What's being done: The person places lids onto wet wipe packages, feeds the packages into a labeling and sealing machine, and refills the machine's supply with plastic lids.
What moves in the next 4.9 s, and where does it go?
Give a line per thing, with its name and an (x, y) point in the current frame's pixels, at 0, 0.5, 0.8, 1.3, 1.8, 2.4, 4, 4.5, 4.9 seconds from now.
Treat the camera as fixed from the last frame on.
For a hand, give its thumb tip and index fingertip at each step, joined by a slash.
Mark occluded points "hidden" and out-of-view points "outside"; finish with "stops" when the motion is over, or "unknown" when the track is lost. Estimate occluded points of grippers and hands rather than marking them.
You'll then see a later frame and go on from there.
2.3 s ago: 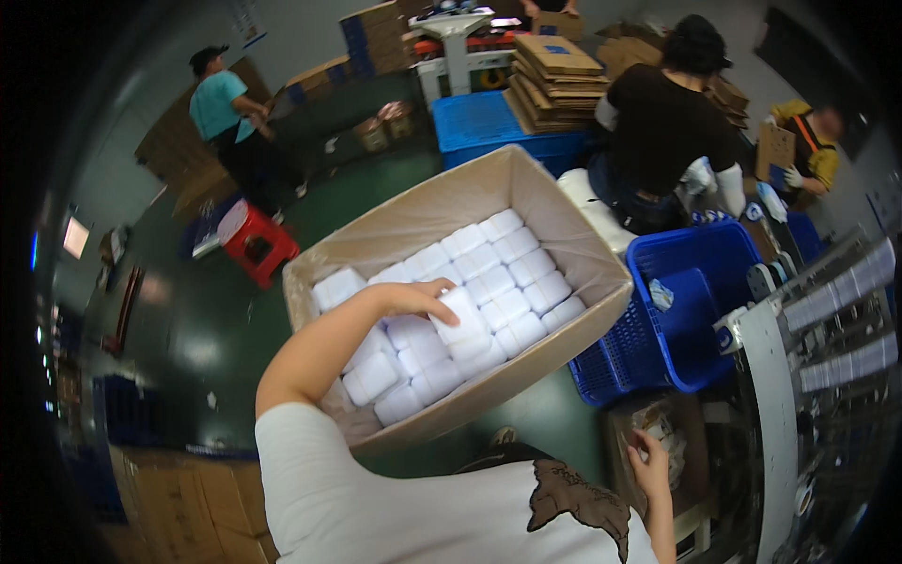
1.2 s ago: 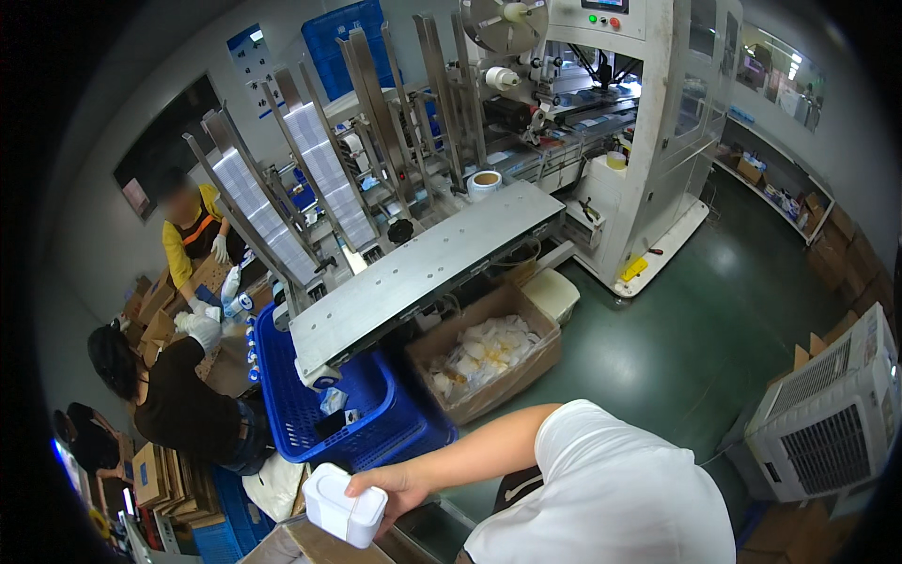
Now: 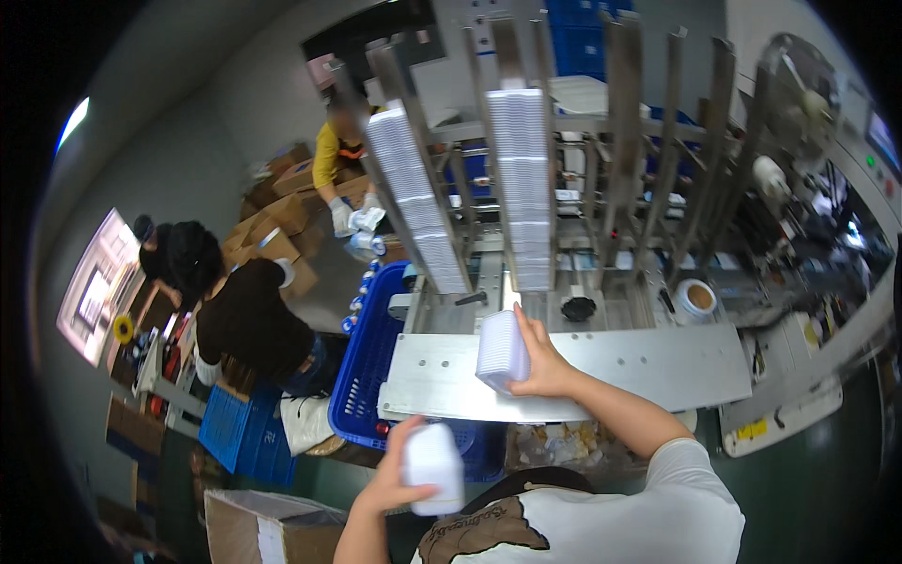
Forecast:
stack of white plastic lids: (433, 470) (471, 406) (455, 400) (413, 399) (433, 395) (505, 379) (637, 339) (654, 344) (667, 348)
stack of white plastic lids: (502, 351) (421, 310) (360, 176) (390, 92) (384, 94) (384, 94) hidden hidden hidden
left hand: (429, 487)/(415, 415) (481, 424)/(454, 368) (454, 401)/(438, 370) (399, 393)/(401, 379) (411, 349)/(454, 356) (492, 410)/(475, 371) (639, 369)/(638, 374) (669, 388)/(650, 387) (699, 355)/(684, 359)
right hand: (511, 387)/(520, 306) (439, 343)/(451, 258) (359, 199)/(404, 128) (409, 116)/(364, 53) (456, 411)/(388, 378) (518, 413)/(519, 338) (812, 272)/(819, 266) (815, 267)/(821, 266) (832, 240)/(836, 236)

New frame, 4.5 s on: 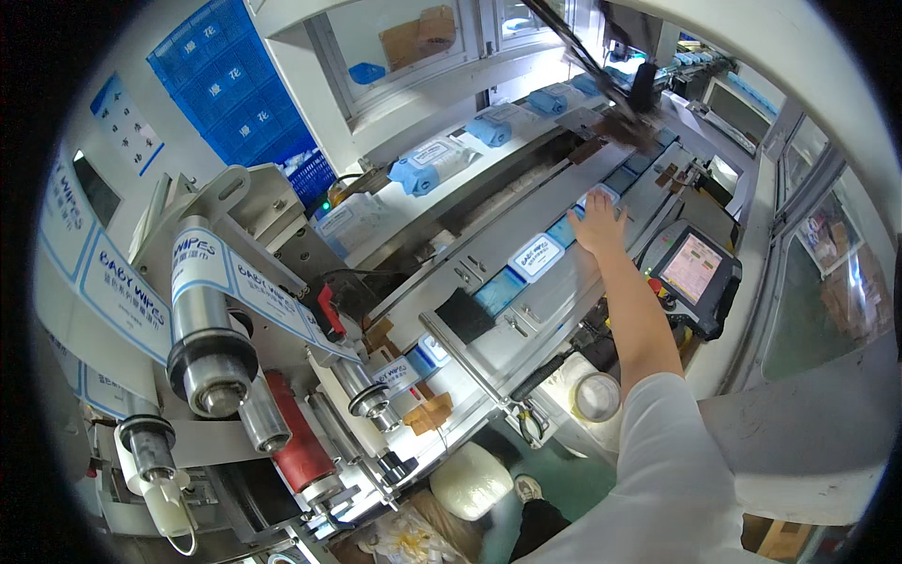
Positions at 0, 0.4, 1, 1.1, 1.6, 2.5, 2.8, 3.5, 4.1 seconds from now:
right hand: (576, 208)/(590, 192) (557, 222)/(572, 194) outside outside outside outside outside outside outside

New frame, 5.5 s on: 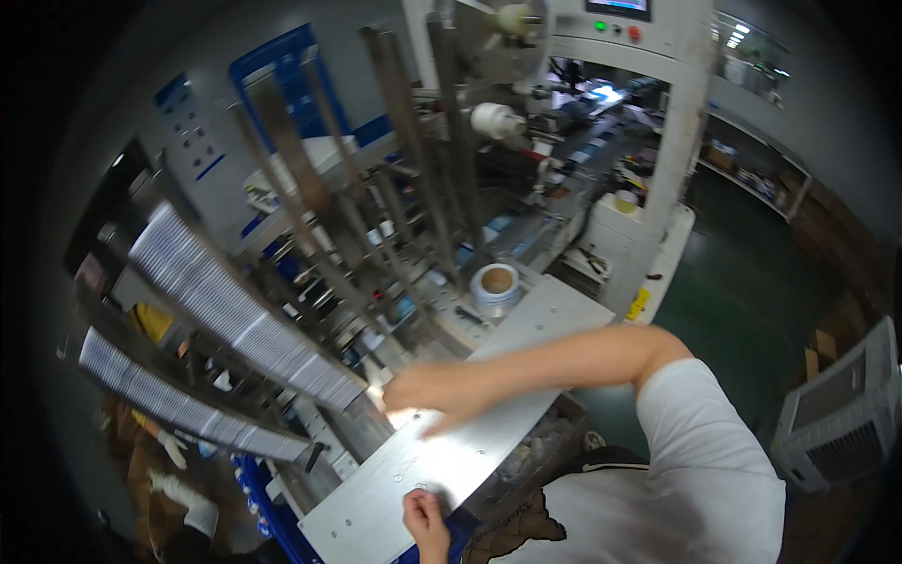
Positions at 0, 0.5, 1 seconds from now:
left hand: (433, 495)/(433, 497) (532, 452)/(521, 440) (633, 425)/(626, 414)
right hand: (419, 432)/(375, 405) (729, 444)/(731, 426) (790, 481)/(796, 470)

